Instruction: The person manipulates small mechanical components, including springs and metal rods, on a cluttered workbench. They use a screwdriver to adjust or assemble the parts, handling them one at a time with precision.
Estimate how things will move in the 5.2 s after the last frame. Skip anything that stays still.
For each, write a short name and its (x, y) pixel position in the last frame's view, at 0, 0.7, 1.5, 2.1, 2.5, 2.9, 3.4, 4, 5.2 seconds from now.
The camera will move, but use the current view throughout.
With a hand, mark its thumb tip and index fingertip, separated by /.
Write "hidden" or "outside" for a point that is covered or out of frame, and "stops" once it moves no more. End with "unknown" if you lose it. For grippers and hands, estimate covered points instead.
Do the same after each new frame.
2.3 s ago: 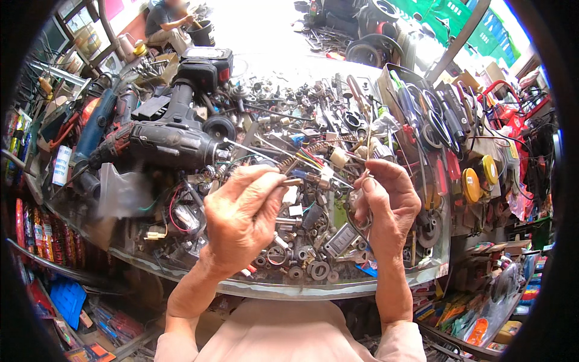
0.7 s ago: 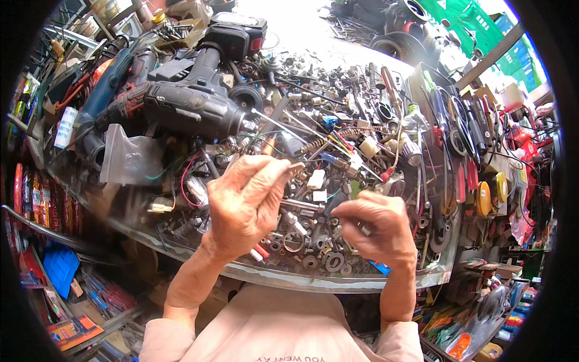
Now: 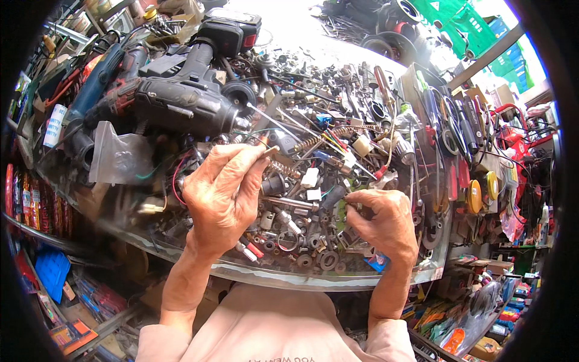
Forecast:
small brass cylindrical part: (271, 151) (266, 145) (251, 134) (241, 130) (256, 138) (271, 152) (259, 143) (256, 141) (269, 156)
long coil spring: (308, 143) (308, 143) (308, 143) (308, 143) (308, 143) (308, 143) (311, 131) (305, 129) (305, 129)
white connector with colored wires: (346, 154) (346, 154) (346, 154) (346, 154) (346, 154) (343, 150) (341, 149) (338, 149) (333, 143)
left hand: (263, 163)/(262, 147) (258, 156)/(259, 142) (244, 145)/(242, 132) (237, 141)/(234, 128) (249, 146)/(249, 136) (262, 161)/(260, 149) (253, 153)/(249, 146) (254, 152)/(248, 140) (261, 163)/(263, 152)
right hand: (350, 210)/(350, 200) (362, 190)/(366, 174) (313, 211)/(312, 196) (314, 207)/(315, 189) (373, 168)/(378, 153) (303, 178)/(290, 159) (326, 155)/(315, 142) (350, 193)/(347, 178) (307, 224)/(302, 182)

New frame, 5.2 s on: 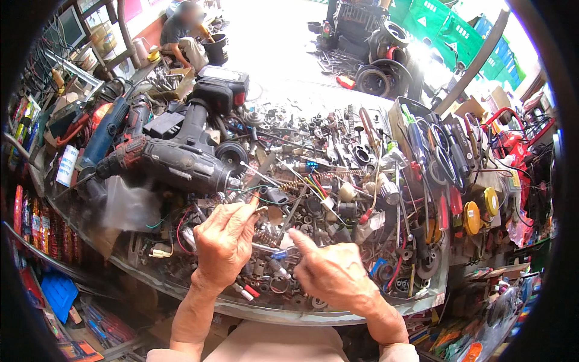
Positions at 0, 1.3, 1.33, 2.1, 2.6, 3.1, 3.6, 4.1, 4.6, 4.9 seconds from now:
small brass cylindrical part: (261, 210) (260, 209) (260, 209) (262, 209) (267, 213) (276, 219) (295, 234) stops
long thin screwdriver: hidden (332, 200) (332, 200) (333, 200) (334, 198) (310, 207) (300, 205) stops
left hand: (254, 216)/(255, 207) (255, 215)/(256, 202) (254, 216)/(255, 203) (256, 217)/(258, 200) (260, 220)/(258, 208) (266, 229)/(267, 217) (279, 246)/(288, 229) stops
right hand: (300, 266)/(293, 230) (361, 241)/(366, 224) (363, 241)/(368, 224) (358, 230)/(355, 216) (360, 225)/(366, 224) (338, 232)/(336, 223) (305, 246)/(303, 230) stops

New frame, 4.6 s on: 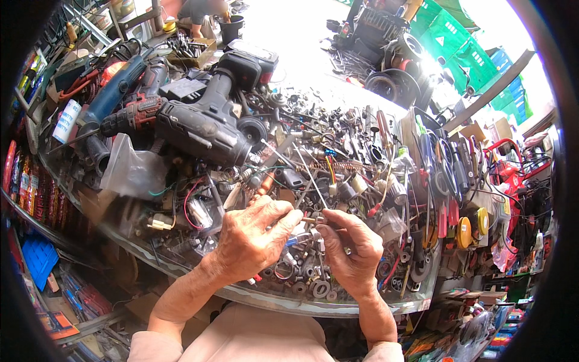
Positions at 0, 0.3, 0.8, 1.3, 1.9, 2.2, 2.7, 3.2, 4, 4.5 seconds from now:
small brass cylindrical part: (308, 220) (309, 221) (311, 222) (311, 233) (311, 236) (310, 234) (308, 235) (309, 225) (308, 229) (310, 233)
left hand: (286, 228)/(298, 212) (287, 229)/(298, 212) (287, 233)/(297, 216) (292, 238)/(305, 224) (303, 244)/(311, 231) (304, 243)/(309, 228) (302, 246)/(309, 234) (296, 231)/(301, 219) (292, 234)/(304, 220) (294, 240)/(305, 224)
right hand: (319, 232)/(323, 211) (315, 232)/(319, 214) (313, 231)/(318, 214) (308, 237)/(321, 231) (314, 240)/(317, 222) (314, 239)/(316, 219) (332, 229)/(328, 214) (322, 234)/(316, 216) (310, 236)/(314, 222) (308, 239)/(317, 229)

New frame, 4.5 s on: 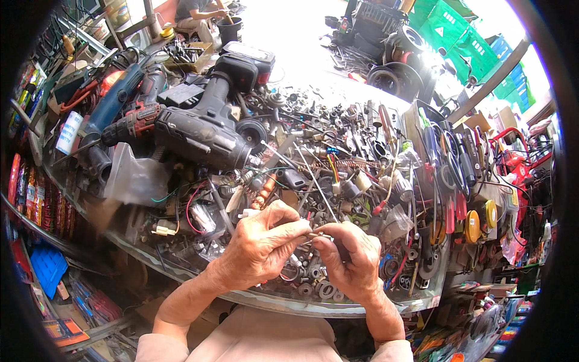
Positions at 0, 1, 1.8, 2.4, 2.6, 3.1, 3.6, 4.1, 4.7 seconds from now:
small brass cylindrical part: (314, 234) (314, 232) (318, 233) (319, 235) (321, 234) (321, 233) (312, 229) (297, 251) (308, 243)
left hand: (298, 242)/(308, 225) (300, 238)/(307, 225) (298, 239)/(308, 224) (299, 240)/(308, 225) (301, 240)/(308, 225) (306, 241)/(311, 227) (304, 239)/(309, 222) (298, 238)/(306, 241) (307, 252)/(312, 245)
right hand: (312, 240)/(320, 229) (314, 235)/(322, 232) (310, 237)/(320, 227) (308, 242)/(319, 231) (309, 241)/(319, 230) (311, 241)/(317, 225) (328, 231)/(334, 217) (330, 227)/(328, 210) (310, 246)/(313, 230)

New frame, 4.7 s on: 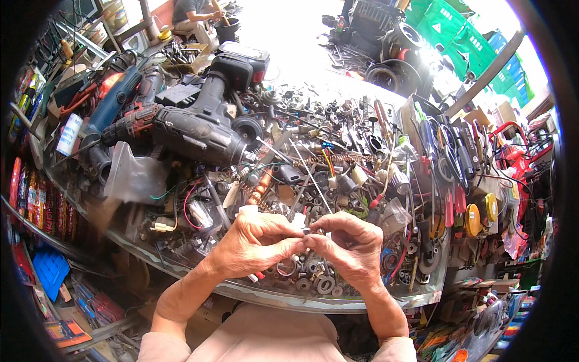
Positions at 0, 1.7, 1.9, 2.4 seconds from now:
left hand: (304, 246)/(309, 239) (305, 239)/(307, 225) (304, 241)/(307, 230) (307, 244)/(309, 232)
right hand: (307, 240)/(310, 225) (312, 234)/(317, 214) (310, 235)/(316, 215) (308, 235)/(315, 223)

